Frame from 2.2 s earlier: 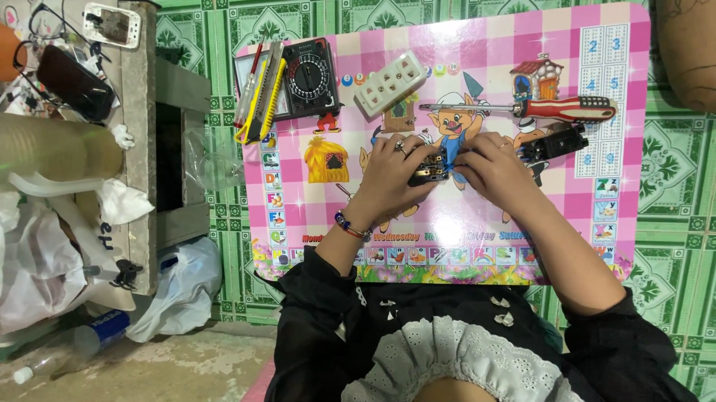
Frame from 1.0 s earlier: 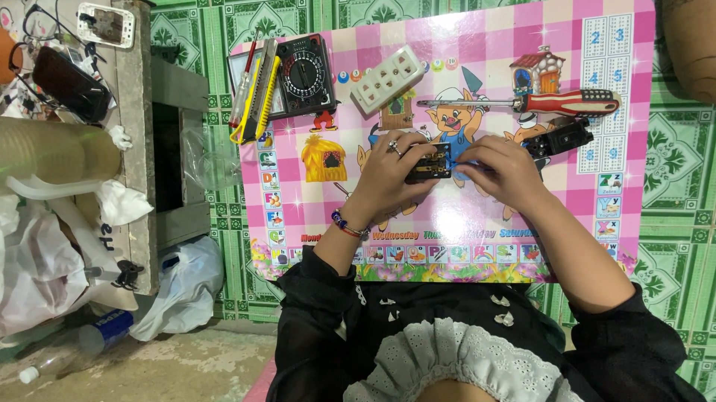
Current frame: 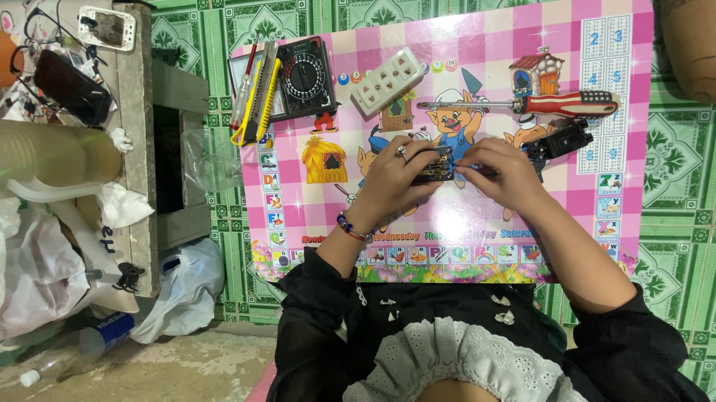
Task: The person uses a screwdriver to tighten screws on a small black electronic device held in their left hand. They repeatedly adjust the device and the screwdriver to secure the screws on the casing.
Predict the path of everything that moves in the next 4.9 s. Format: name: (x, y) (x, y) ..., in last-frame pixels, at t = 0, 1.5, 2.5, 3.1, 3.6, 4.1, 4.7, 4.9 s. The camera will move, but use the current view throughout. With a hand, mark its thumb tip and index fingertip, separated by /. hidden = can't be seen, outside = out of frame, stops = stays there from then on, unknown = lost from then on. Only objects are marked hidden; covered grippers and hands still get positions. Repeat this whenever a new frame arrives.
left hand: (440, 178)/(439, 155) (430, 157)/(429, 152) (449, 179)/(442, 175) (443, 184)/(437, 150) stops
right hand: (456, 167)/(459, 166) (469, 156)/(466, 154) (446, 174)/(449, 170) (447, 157)/(443, 156) (445, 155)/(443, 158) stops

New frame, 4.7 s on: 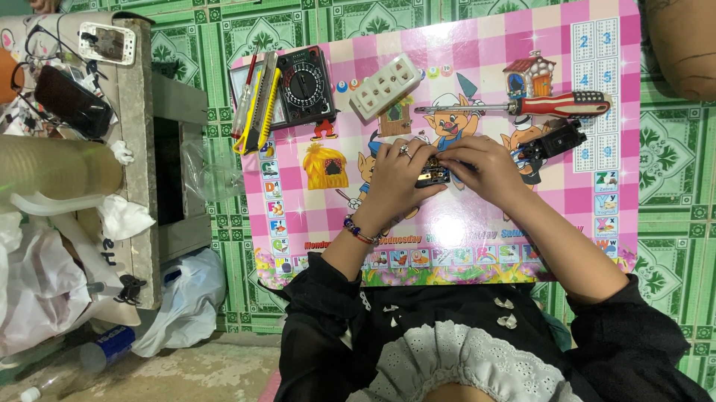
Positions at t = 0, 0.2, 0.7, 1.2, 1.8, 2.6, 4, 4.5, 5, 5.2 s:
small black socket base with brass contacts: (431, 172) (430, 172) (429, 173) (426, 171) (416, 172) (418, 172) (432, 168) stops
left hand: (442, 188)/(436, 153) (443, 188)/(436, 153) (442, 188)/(436, 153) (431, 169)/(425, 144) (418, 138)/(420, 132) (421, 136)/(418, 136) (443, 176)/(446, 169) (444, 174)/(445, 168) (441, 175)/(439, 173) (439, 169)/(436, 168)
right hand: (441, 161)/(438, 158) (441, 162)/(438, 158) (441, 163)/(437, 159) (442, 161)/(438, 158) (440, 164)/(438, 158) (439, 165)/(438, 159) (451, 165)/(451, 162) (448, 177)/(449, 170) stops

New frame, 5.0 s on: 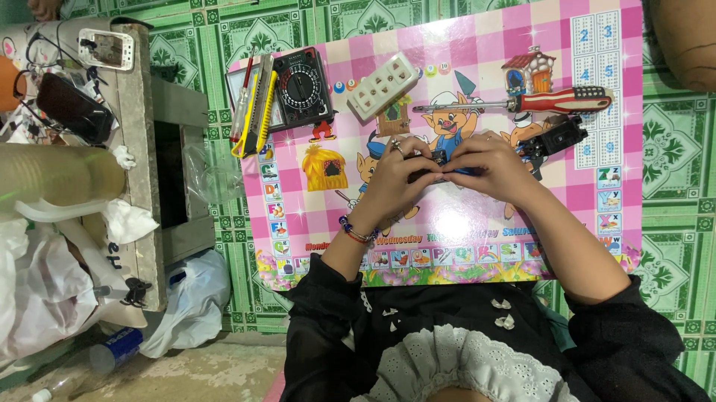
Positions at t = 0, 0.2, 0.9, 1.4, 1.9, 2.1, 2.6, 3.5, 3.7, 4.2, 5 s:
small black socket base with brass contacts: (427, 168) (426, 167) (424, 167) (419, 158) (409, 169) (411, 168) (400, 159) (432, 170) (434, 169) (431, 172) (429, 173)
screwdriver with stars-and-stripes handle: (525, 103) (525, 103) (525, 103) (525, 103) (525, 103) (525, 103) (525, 103) (525, 103) (528, 104) (566, 85) (534, 136)
left hand: (440, 174)/(438, 172) (437, 168)/(434, 167) (438, 164)/(436, 163) (426, 167)/(424, 164) (317, 159)/(314, 153) (331, 157)/(319, 152) (373, 170)/(366, 153) (440, 199)/(440, 157) (446, 184)/(441, 150) (448, 180)/(438, 155) (447, 180)/(440, 156)
right hand: (447, 174)/(447, 171) (444, 176)/(445, 171) (439, 178)/(441, 169) (437, 173)/(438, 168) (438, 175)/(437, 171) (439, 177)/(439, 168) (439, 174)/(437, 169) (565, 105)/(572, 84) (566, 115)/(579, 79) (615, 92)/(656, 51) (557, 144)/(621, 103)

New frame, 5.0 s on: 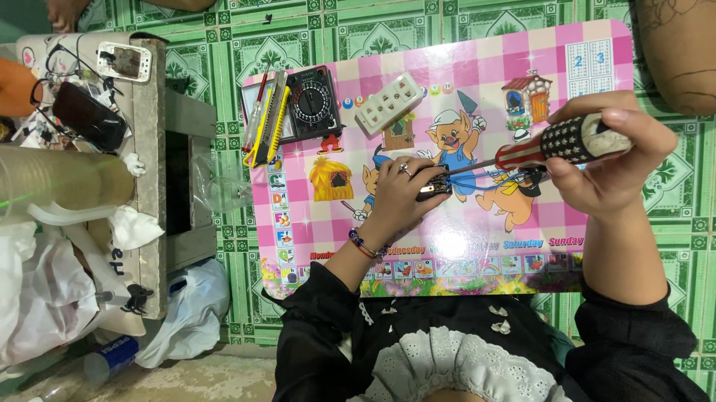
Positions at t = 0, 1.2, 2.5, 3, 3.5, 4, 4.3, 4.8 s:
screwdriver with stars-and-stripes handle: (533, 151) (496, 175) (479, 167) (489, 170) (495, 163) (485, 170) (480, 168) (484, 174)
right hand: (554, 159)/(611, 122) (482, 217)/(522, 161) (465, 194)/(494, 145) (477, 195)/(510, 137) (506, 179)/(529, 138) (459, 201)/(507, 146) (466, 191)/(508, 149) (468, 203)/(501, 150)

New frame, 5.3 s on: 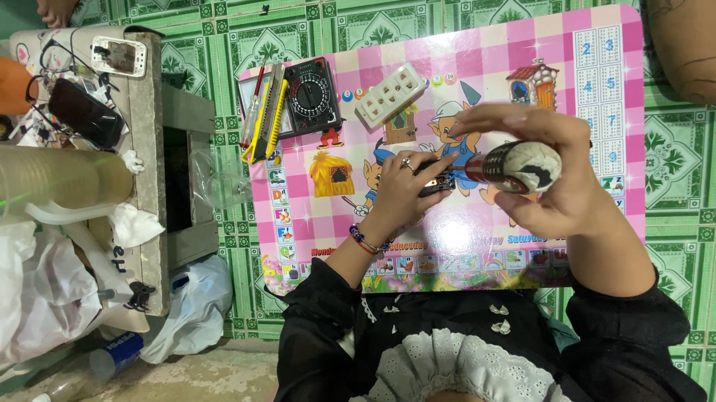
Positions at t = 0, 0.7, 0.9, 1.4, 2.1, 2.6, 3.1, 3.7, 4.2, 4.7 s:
screwdriver with stars-and-stripes handle: (496, 168) (507, 157) (504, 158) (483, 162) (486, 162) (484, 164) (494, 155) (482, 159) (488, 162) (478, 166)
right hand: (498, 187)/(516, 126) (475, 187)/(537, 103) (496, 174)/(539, 116) (475, 185)/(511, 143) (505, 191)/(513, 151) (485, 188)/(512, 159) (474, 175)/(516, 147) (458, 171)/(496, 127) (471, 178)/(495, 131) (477, 185)/(476, 141)

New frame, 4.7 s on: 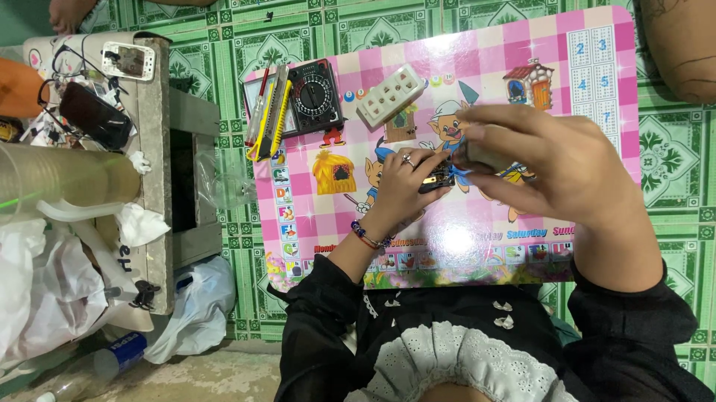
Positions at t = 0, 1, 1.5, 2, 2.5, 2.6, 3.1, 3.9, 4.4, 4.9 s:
screwdriver with stars-and-stripes handle: (475, 155) (480, 155) (475, 147) (494, 160) (500, 148) (516, 146) (502, 149) (522, 163) (517, 164) (516, 164)
left hand: (451, 187)/(447, 150) (450, 185)/(446, 150) (450, 186)/(446, 153) (449, 187)/(445, 161) (450, 188)/(452, 155) (449, 188)/(451, 155) (449, 188)/(450, 159) (450, 184)/(446, 169) stops
right hand: (475, 174)/(473, 131) (450, 160)/(489, 123) (459, 172)/(481, 123) (455, 158)/(502, 128) (462, 159)/(481, 129) (468, 151)/(490, 137) (452, 161)/(466, 158) (501, 174)/(499, 153) (492, 175)/(494, 153) (489, 177)/(489, 157)

